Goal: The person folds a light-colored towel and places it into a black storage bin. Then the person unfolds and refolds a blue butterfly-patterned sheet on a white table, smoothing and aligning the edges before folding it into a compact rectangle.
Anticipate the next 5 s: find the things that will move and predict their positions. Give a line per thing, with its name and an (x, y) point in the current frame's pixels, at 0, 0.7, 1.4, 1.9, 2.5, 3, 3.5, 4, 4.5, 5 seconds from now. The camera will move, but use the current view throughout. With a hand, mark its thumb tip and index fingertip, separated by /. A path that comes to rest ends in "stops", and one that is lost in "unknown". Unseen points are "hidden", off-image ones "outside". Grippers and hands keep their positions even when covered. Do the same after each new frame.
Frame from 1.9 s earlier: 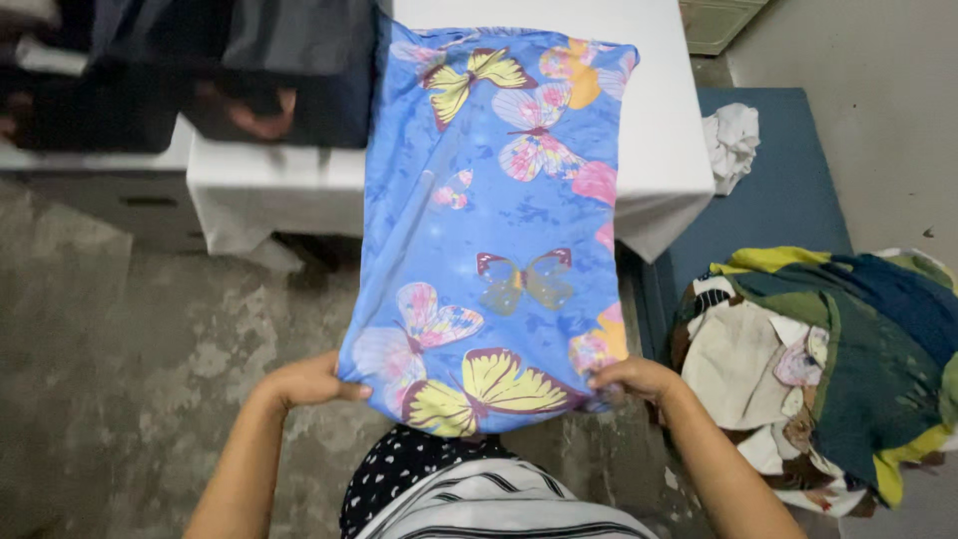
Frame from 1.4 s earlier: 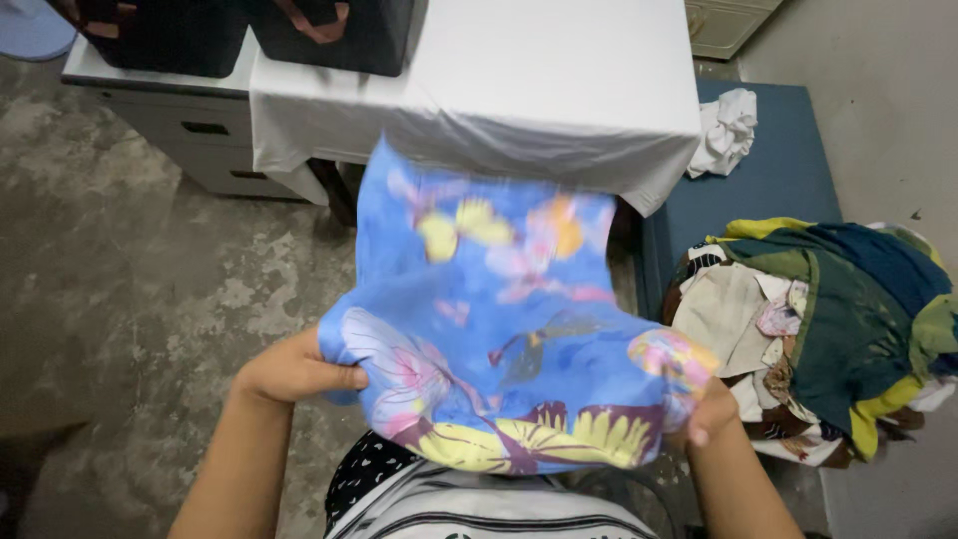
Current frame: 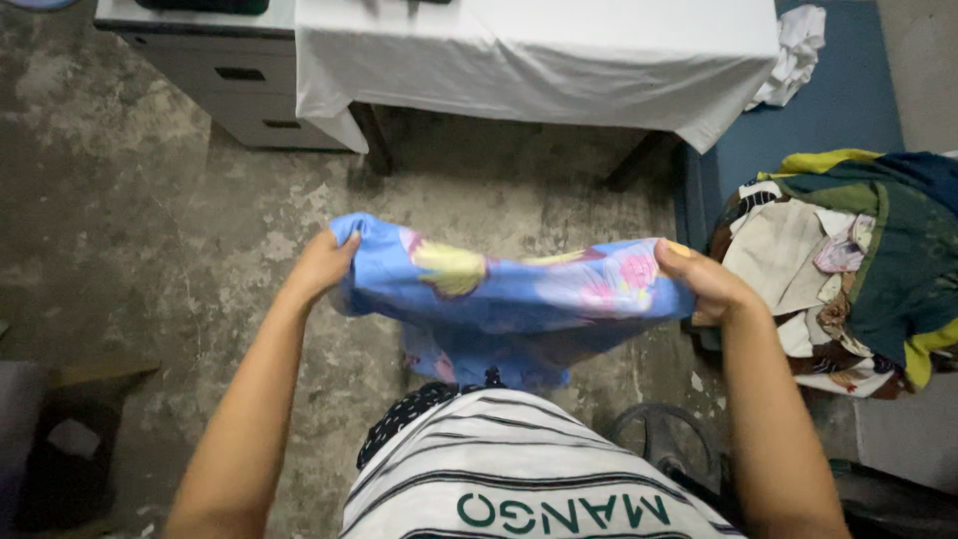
blue butterfly-patterned sheet: (509, 299) (520, 263) (550, 234) (539, 210) (535, 212) (573, 197) (624, 197) outside outside outside
left hand: (362, 234)/(365, 232) (339, 224)/(345, 211) (364, 174)/(388, 168) (419, 192)/(395, 141) (375, 162)/(387, 148) (418, 131)/(435, 108) (470, 138)/(454, 157) outside outside outside
right hand: (662, 244)/(641, 253) (715, 193)/(691, 192) (739, 188)/(716, 187) (676, 233)/(673, 213) (727, 175)/(719, 181) (696, 181)/(682, 172) (783, 172)/(793, 185) outside outside outside

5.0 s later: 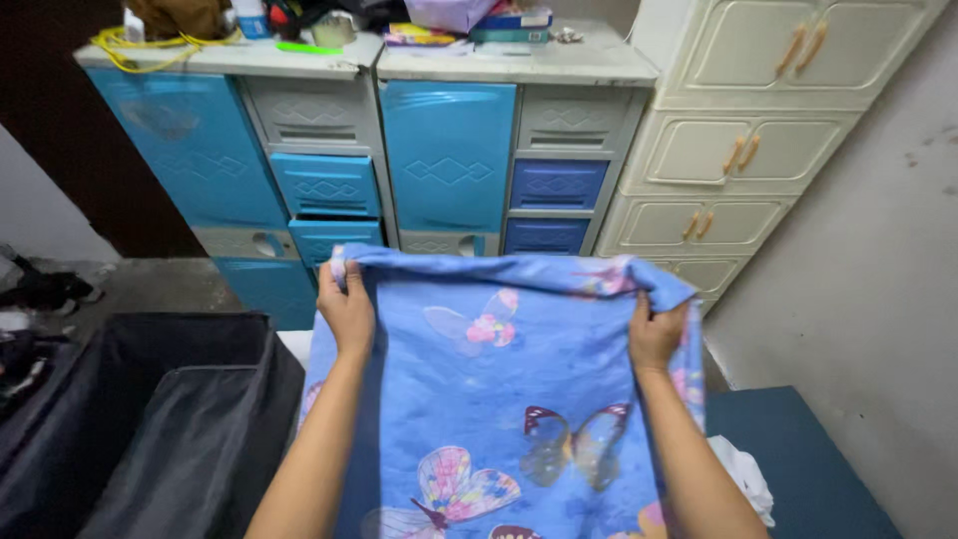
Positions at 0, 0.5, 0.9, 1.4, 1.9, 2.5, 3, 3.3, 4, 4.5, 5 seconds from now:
blue butterfly-patterned sheet: (509, 404) (507, 441) (514, 435) (533, 443) (535, 435) (534, 429) (536, 419) (538, 419) (525, 432) (512, 436) (512, 445)
left hand: (353, 259)/(349, 266) (361, 296)/(365, 307) (379, 334)/(373, 325) (398, 338)/(386, 329) (406, 322)/(393, 324) (413, 323)/(415, 316) (398, 304)/(410, 305) (413, 313)/(415, 309) (379, 388)/(372, 389) (371, 403)/(358, 394) (385, 417)/(378, 418)
right hand: (638, 292)/(647, 284) (625, 314)/(625, 321) (624, 331)/(636, 320) (506, 329)/(509, 321) (418, 321)/(435, 321) (413, 289)/(416, 294) (389, 303)/(389, 298) (409, 337)/(406, 330) (390, 390)/(406, 387) (393, 382)/(405, 394) (395, 401)/(409, 403)

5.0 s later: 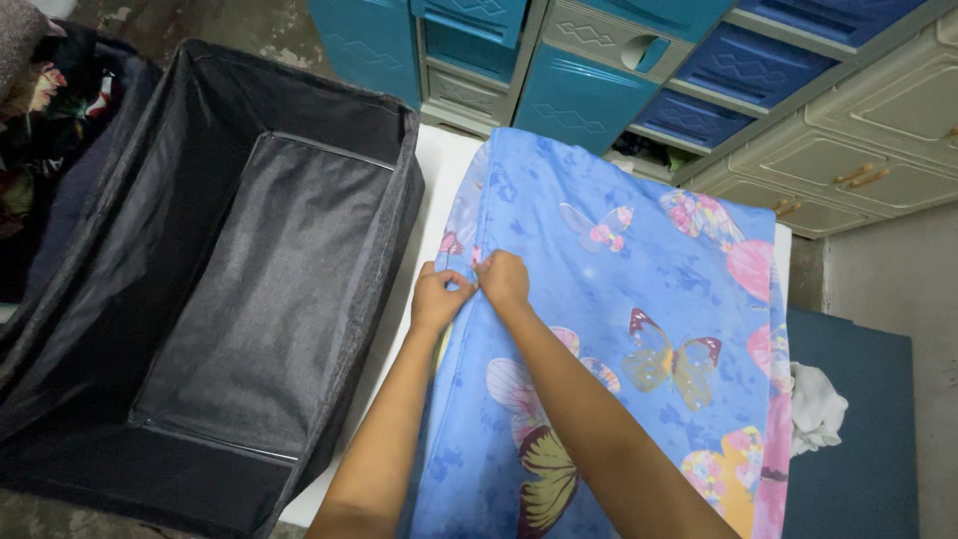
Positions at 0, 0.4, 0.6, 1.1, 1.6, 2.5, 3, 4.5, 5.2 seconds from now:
blue butterfly-patterned sheet: (602, 347) (601, 347) (603, 346) (604, 340) (608, 339) (615, 341) (623, 336) (604, 362) (609, 366)
left hand: (471, 287)/(463, 285) (461, 291)/(455, 287) (461, 292)/(456, 288) (461, 277)/(458, 270) (485, 286)/(486, 264) (477, 239)/(483, 262) (529, 154)/(534, 154) (426, 378)/(418, 361) (424, 424)/(419, 415)
right hand: (475, 265)/(488, 268) (473, 257)/(479, 262) (469, 262)/(477, 265) (491, 259)/(492, 266) (480, 256)/(498, 265) (486, 263)/(500, 273) (487, 274)/(496, 277) (448, 374)/(470, 368) (472, 372)/(472, 376)

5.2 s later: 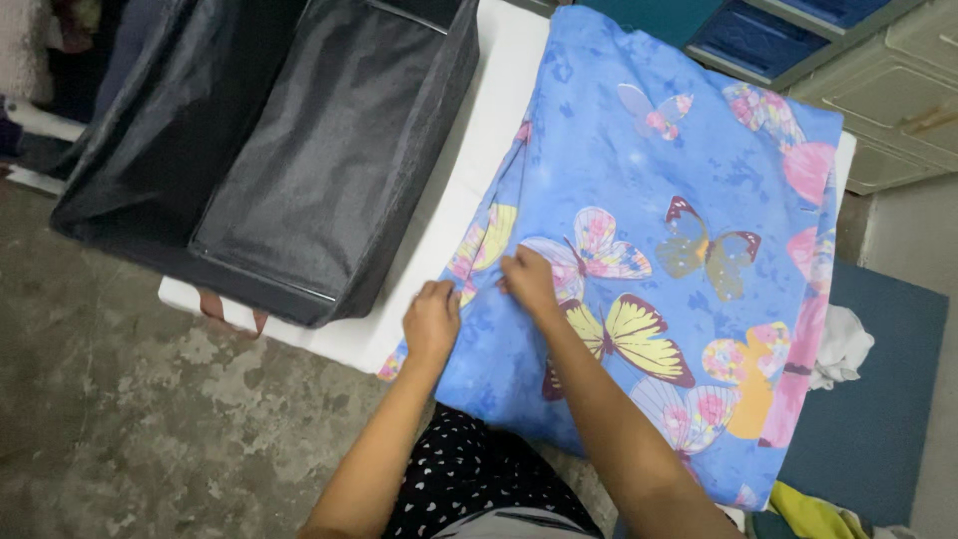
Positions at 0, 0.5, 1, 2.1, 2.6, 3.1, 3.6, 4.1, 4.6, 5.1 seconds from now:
blue butterfly-patterned sheet: (644, 262) (647, 263) (640, 262) (642, 268) (644, 264) (640, 260) (632, 281) (628, 298) (613, 342) (623, 366)
left hand: (456, 295)/(452, 287) (488, 313)/(490, 303) (537, 313)/(541, 299) (490, 291)/(487, 293) (493, 311)/(501, 310) (460, 325)/(464, 332) (440, 387)/(428, 393) (420, 423)/(414, 415) (408, 455)/(407, 441) (412, 459)/(410, 453)
right hand: (505, 258)/(505, 265) (529, 260)/(531, 261) (547, 257)/(548, 264) (492, 259)/(496, 276) (486, 262)/(491, 278) (457, 270)/(468, 270) (458, 362)/(466, 357) (444, 413)/(451, 407) (421, 417)/(433, 420) (424, 424)/(441, 426)

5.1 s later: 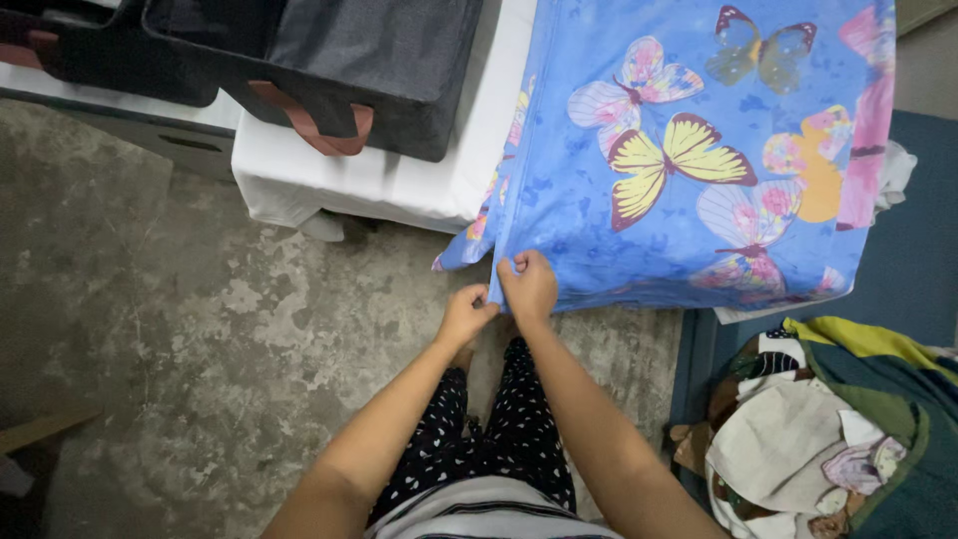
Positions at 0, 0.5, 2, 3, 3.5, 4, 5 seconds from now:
blue butterfly-patterned sheet: (689, 147) (676, 145) (662, 248) (670, 175) (657, 210) (660, 234) (664, 175)
left hand: (495, 305)/(492, 302) (498, 306)/(500, 300) (521, 369)/(533, 372) (474, 264)/(469, 243) (506, 372)/(508, 368) (520, 382)/(525, 378) (473, 245)/(461, 240)
right hand: (505, 260)/(519, 262) (495, 276)/(502, 280) (536, 427)/(540, 421) (555, 374)/(557, 375) (560, 388)/(562, 385) (532, 425)/(535, 409) (567, 383)/(555, 358)

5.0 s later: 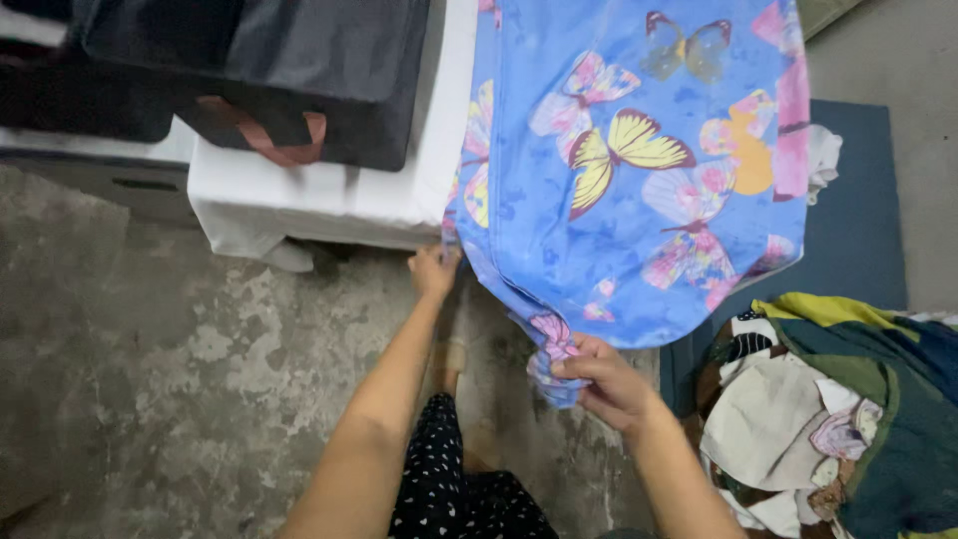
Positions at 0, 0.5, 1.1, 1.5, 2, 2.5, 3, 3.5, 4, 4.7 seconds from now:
blue butterfly-patterned sheet: (629, 165) (611, 139) (626, 180) (641, 174) (635, 148) (659, 128) (681, 114) (650, 122) (659, 117) (690, 109)
left hand: (460, 251)/(448, 248) (456, 316)/(446, 304) (480, 333)/(486, 324) (500, 328)/(522, 298) (517, 295)/(555, 278) (597, 269)/(610, 260) (628, 240)/(632, 227) (493, 250)/(463, 234) (519, 277)/(506, 273) (637, 267)/(642, 222)
right hand: (556, 361)/(543, 340) (490, 312)/(499, 298) (512, 321)/(517, 309) (527, 305)/(550, 285) (578, 264)/(579, 256) (605, 249)/(602, 241) (631, 238)/(628, 224) (671, 245)/(680, 230) (681, 238)/(694, 224) (656, 238)/(658, 224)

